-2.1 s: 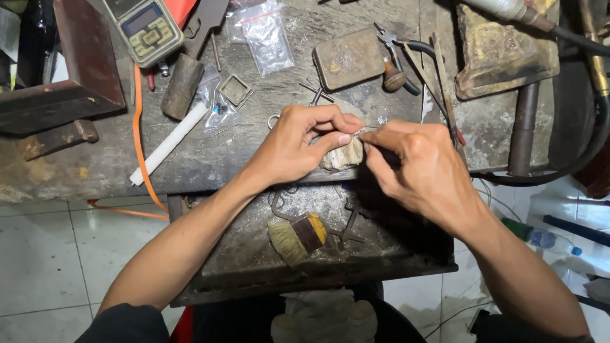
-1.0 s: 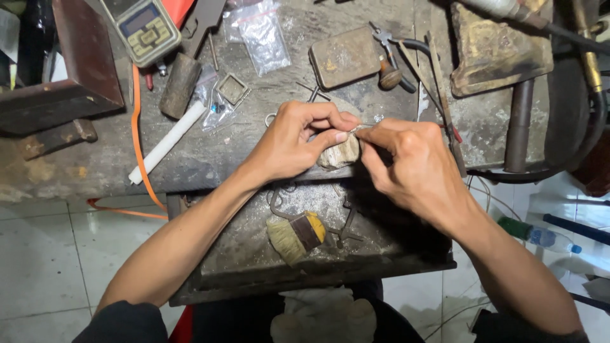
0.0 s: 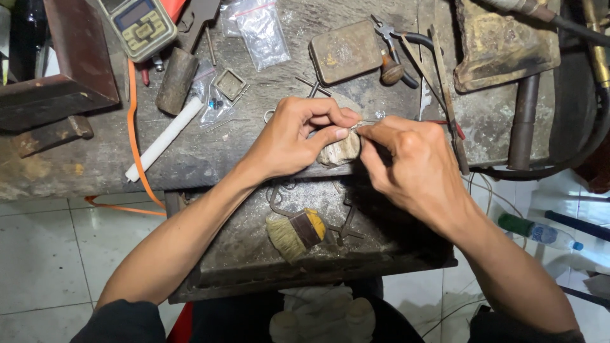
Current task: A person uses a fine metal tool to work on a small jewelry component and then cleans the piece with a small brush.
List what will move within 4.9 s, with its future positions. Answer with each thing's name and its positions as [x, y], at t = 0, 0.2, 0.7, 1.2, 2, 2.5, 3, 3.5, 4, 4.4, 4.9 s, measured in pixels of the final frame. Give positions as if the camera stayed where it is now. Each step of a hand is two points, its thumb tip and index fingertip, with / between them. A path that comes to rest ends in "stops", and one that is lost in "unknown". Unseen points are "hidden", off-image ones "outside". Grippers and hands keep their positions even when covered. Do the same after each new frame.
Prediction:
metal hand tool with long dark wooden handle: [381, 152] [377, 154] [383, 151] [385, 151] [387, 151] [387, 151] [380, 147] [383, 144] [382, 141] [384, 136] [390, 148]
right hand: [365, 141]/[362, 137] [369, 143]/[371, 145] [366, 143]/[366, 139] [369, 140]/[364, 133] [368, 140]/[362, 131] [369, 142]/[363, 133] [370, 138]/[370, 143] [371, 135]/[362, 129] [370, 136]/[365, 125] [369, 132]/[375, 134] [370, 140]/[362, 127]

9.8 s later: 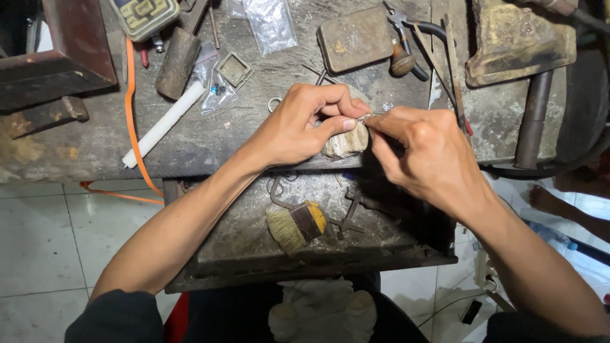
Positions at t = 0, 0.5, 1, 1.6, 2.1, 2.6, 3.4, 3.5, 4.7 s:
metal hand tool with long dark wooden handle: [394, 144] [396, 144] [398, 142] [417, 126] [387, 0] outside stops
graver with round brown knob handle and orange neck: [401, 63] [401, 63] [401, 63] [401, 63] [398, 61] [396, 59] [400, 155] [397, 154] [394, 150]
right hand: [376, 134]/[370, 119] [378, 131]/[368, 119] [378, 130]/[365, 118] [388, 114]/[390, 98] outside [396, 79]/[396, 56] [387, 142]/[371, 126] [381, 141]/[368, 123] [375, 136]/[365, 132]

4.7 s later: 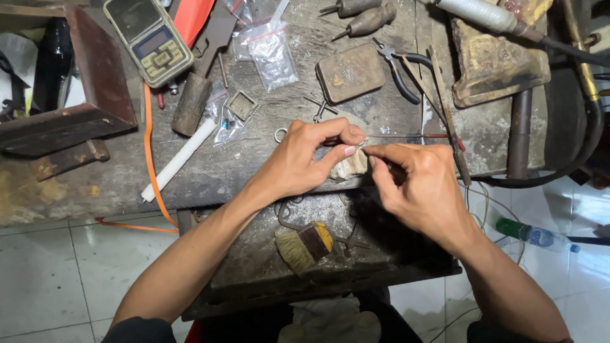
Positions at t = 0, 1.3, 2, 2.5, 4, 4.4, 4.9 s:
graver with round brown knob handle and orange neck: [394, 171] [380, 166] [378, 168] [387, 161] [399, 164] stops
right hand: [375, 160]/[365, 157] [379, 169]/[382, 177] [377, 173]/[382, 176] [379, 163]/[384, 171] [378, 156]/[364, 151] stops

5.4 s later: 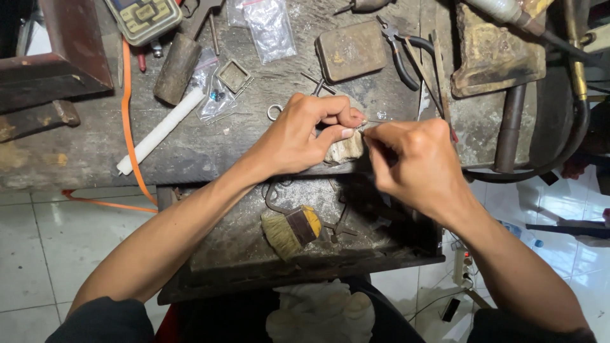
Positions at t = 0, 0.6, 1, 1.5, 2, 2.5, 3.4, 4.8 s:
small silver jewelry piece: [360, 127] [360, 127] [361, 128] [361, 128] [361, 128] [361, 128] [360, 127] [350, 118]
graver with round brown knob handle and orange neck: [388, 152] [385, 151] [393, 146] [396, 141] [396, 138] [400, 124] [391, 124] [348, 6]
left hand: [351, 132]/[354, 132] [349, 131]/[351, 134] [352, 130]/[351, 132] [351, 131]/[349, 132] [351, 131]/[350, 132] [353, 132]/[350, 133] [349, 131]/[352, 130] [346, 129]/[359, 107]
right hand: [376, 147]/[369, 150] [375, 154]/[379, 159] [373, 145]/[375, 149] [370, 141]/[371, 147] [372, 139]/[373, 146] [372, 131]/[372, 134] [376, 135]/[379, 137] [364, 139]/[366, 146]

